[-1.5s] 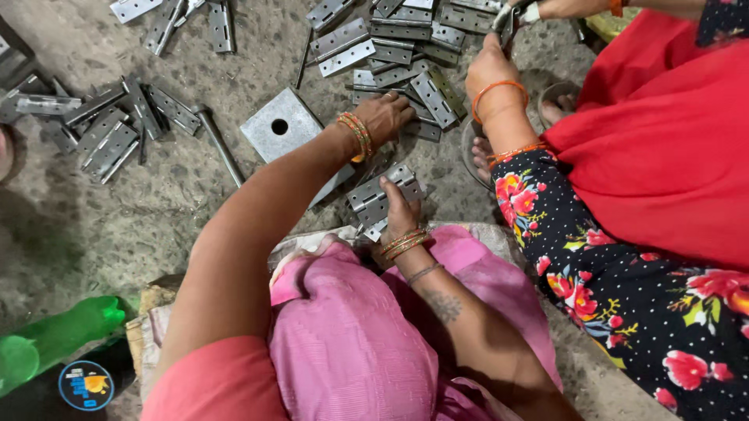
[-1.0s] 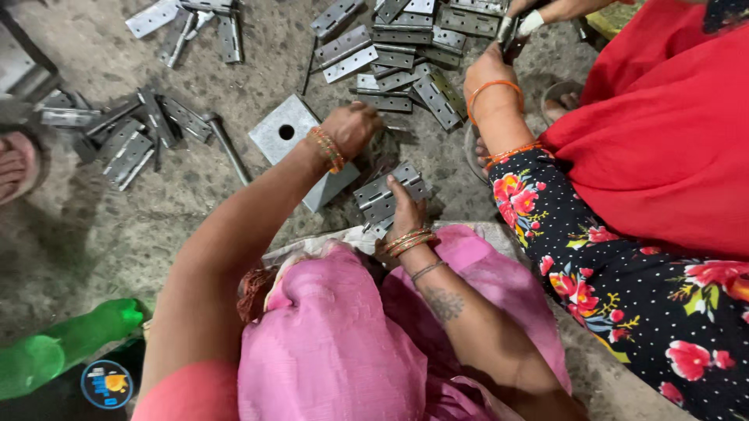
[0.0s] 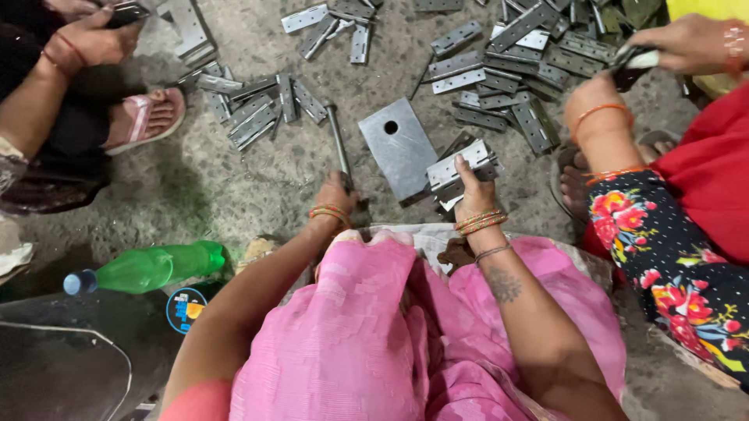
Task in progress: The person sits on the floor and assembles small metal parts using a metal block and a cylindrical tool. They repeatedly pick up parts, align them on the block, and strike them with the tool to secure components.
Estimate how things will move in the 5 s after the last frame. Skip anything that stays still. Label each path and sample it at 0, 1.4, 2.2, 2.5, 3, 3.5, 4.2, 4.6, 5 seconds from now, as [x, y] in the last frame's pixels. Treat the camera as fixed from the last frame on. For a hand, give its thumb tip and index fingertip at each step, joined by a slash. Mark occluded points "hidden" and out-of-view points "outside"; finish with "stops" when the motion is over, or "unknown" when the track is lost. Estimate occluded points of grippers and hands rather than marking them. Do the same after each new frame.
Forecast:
steel striking rod with bolt head: [339, 150] [411, 167] [404, 143] [422, 177] [415, 164] [409, 157] [401, 149] [348, 147] [341, 146]
stack of metal hinges: [460, 172] [441, 155] [444, 155] [441, 152] [444, 156] [444, 157] [444, 155] [440, 158] [435, 157]
left hand: [361, 190]/[343, 172] [404, 194]/[396, 191] [394, 182]/[391, 173] [406, 202]/[400, 193] [400, 189]/[396, 178] [397, 183]/[392, 174] [386, 177]/[385, 173] [338, 166]/[333, 164] [371, 168]/[381, 144]
right hand: [459, 160]/[465, 154] [425, 163]/[442, 139] [423, 161]/[445, 142] [424, 162]/[447, 140] [427, 164]/[446, 144] [426, 164]/[448, 143] [426, 163]/[446, 143] [424, 165]/[444, 143] [420, 164]/[442, 139]

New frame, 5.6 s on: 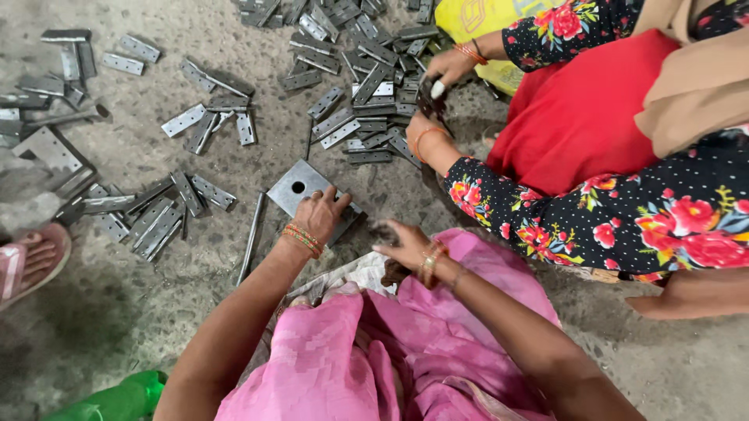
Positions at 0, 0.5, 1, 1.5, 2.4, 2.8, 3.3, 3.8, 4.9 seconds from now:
stack of metal hinges: [342, 215] [337, 205] [298, 208] [276, 232] hidden hidden hidden hidden hidden
bunch of metal hinges: hidden hidden hidden hidden hidden hidden [360, 148] [360, 149] [360, 165]
left hand: [336, 212]/[345, 198] [337, 209]/[340, 189] [296, 194]/[274, 189] [246, 209]/[232, 217] outside [60, 174]/[99, 191] [323, 154]/[322, 161] [360, 169]/[356, 136] [362, 170]/[361, 158]
right hand: [375, 249]/[377, 226] [392, 234]/[392, 222] [403, 212]/[400, 201] [409, 197]/[403, 193] [400, 192]/[395, 186] [399, 211]/[396, 202] [390, 216]/[389, 206] [374, 222]/[375, 209] [356, 245]/[356, 231]

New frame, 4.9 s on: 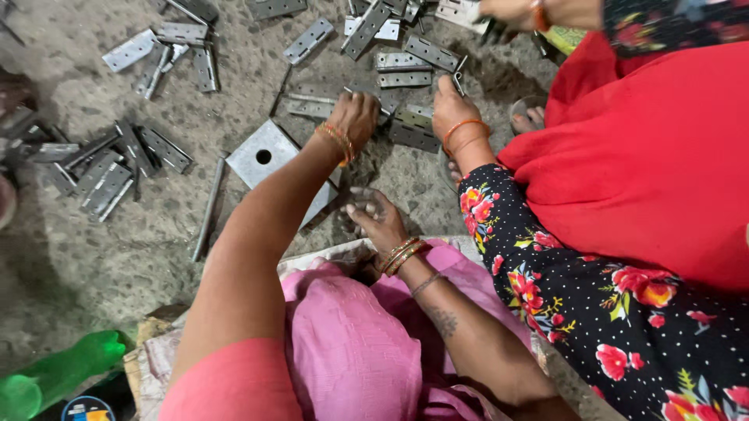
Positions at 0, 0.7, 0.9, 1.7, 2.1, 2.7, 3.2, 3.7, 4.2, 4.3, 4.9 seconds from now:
bunch of metal hinges: [369, 111] [259, 124] [128, 162] hidden hidden hidden hidden hidden hidden hidden hidden
bunch of metal hinges: hidden hidden hidden hidden [343, 125] [358, 126] [354, 132] [345, 133] [369, 119] [370, 118] [382, 136]
left hand: [369, 118]/[371, 101] [253, 137]/[249, 122] [129, 186]/[113, 168] outside [242, 110]/[243, 99] [354, 113]/[358, 93] [358, 135]/[362, 98] [344, 132]/[346, 126] [351, 108]/[345, 91] [347, 102]/[342, 92] [376, 135]/[362, 105]
right hand: [351, 211]/[354, 193] [359, 178]/[370, 163] [367, 172]/[371, 158] [349, 172]/[353, 162] [350, 179]/[352, 170] [345, 211]/[347, 198] stops

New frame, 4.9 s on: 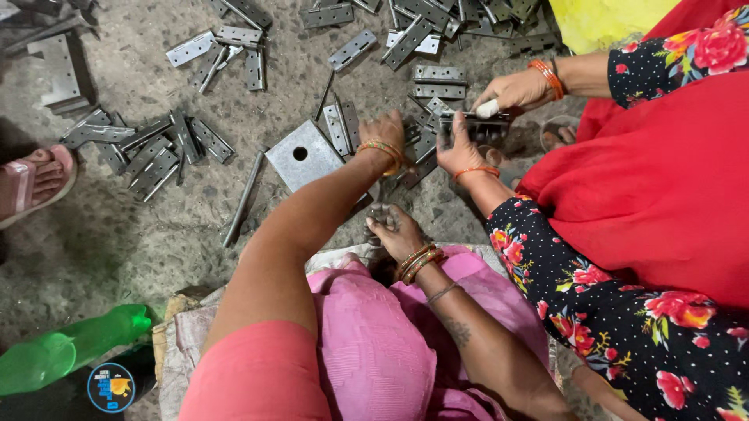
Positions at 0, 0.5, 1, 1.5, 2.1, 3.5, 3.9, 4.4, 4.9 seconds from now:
bunch of metal hinges: [410, 150] [408, 159] [399, 166] [315, 142] outside hidden hidden hidden hidden
left hand: [405, 148]/[393, 119] [409, 171]/[402, 133] [391, 165]/[389, 150] [313, 150]/[300, 126] outside [412, 132]/[416, 120] [423, 123]/[425, 115] [427, 113]/[432, 112] [434, 138]/[449, 100]
right hand: [367, 217]/[371, 205] [367, 214]/[370, 203] [375, 206]/[379, 196] [397, 191]/[401, 181] [402, 169]/[404, 163] [365, 224]/[372, 209] [360, 229]/[365, 215] stops

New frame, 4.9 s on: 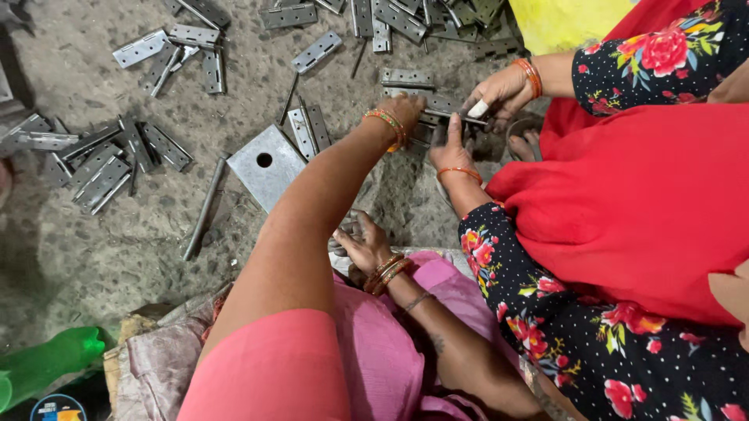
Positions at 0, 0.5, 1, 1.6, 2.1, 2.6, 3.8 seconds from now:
stack of metal hinges: [421, 120] [407, 141] [331, 148] [379, 194] [370, 233] [380, 223] [363, 207]
left hand: [406, 138]/[419, 100] [407, 162]/[400, 140] [348, 151]/[329, 144] [376, 215]/[357, 206] [326, 134]/[303, 98] [362, 99]/[360, 80] [362, 173]/[364, 153]
right hand: [338, 232]/[340, 217] [340, 223]/[344, 209] [356, 199]/[365, 189] [380, 184]/[376, 192] [366, 208]/[366, 202] [372, 211]/[378, 199] [379, 175]/[358, 174]

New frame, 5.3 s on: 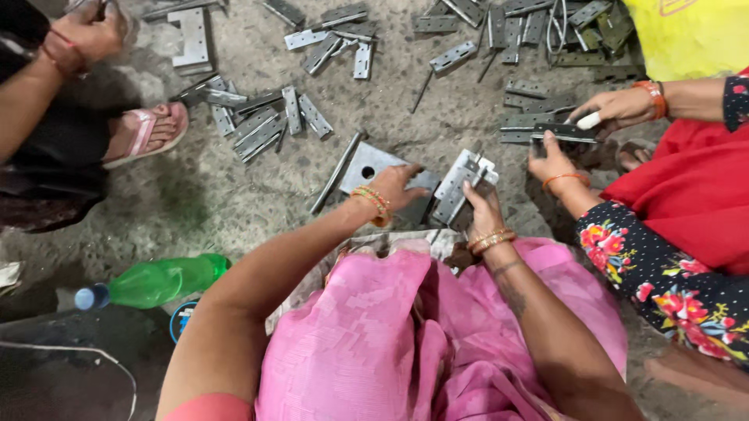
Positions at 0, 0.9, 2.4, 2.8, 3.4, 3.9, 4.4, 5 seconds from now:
steel striking rod with bolt head: [335, 172] [335, 172] [338, 153] [320, 134] [379, 169] [366, 186] [367, 188] [373, 179]
stack of metal hinges: [461, 188] [406, 180] stops
left hand: [428, 196]/[421, 167] [388, 190]/[392, 162] [339, 167]/[329, 172] [321, 177]/[323, 167] [362, 202]/[361, 186] [357, 210]/[354, 200] [359, 212]/[358, 202] [362, 210]/[358, 194]
right hand: [465, 185]/[465, 176] [401, 194]/[412, 167] [387, 194]/[394, 170] [386, 195]/[391, 171] [388, 195]/[394, 175] stops

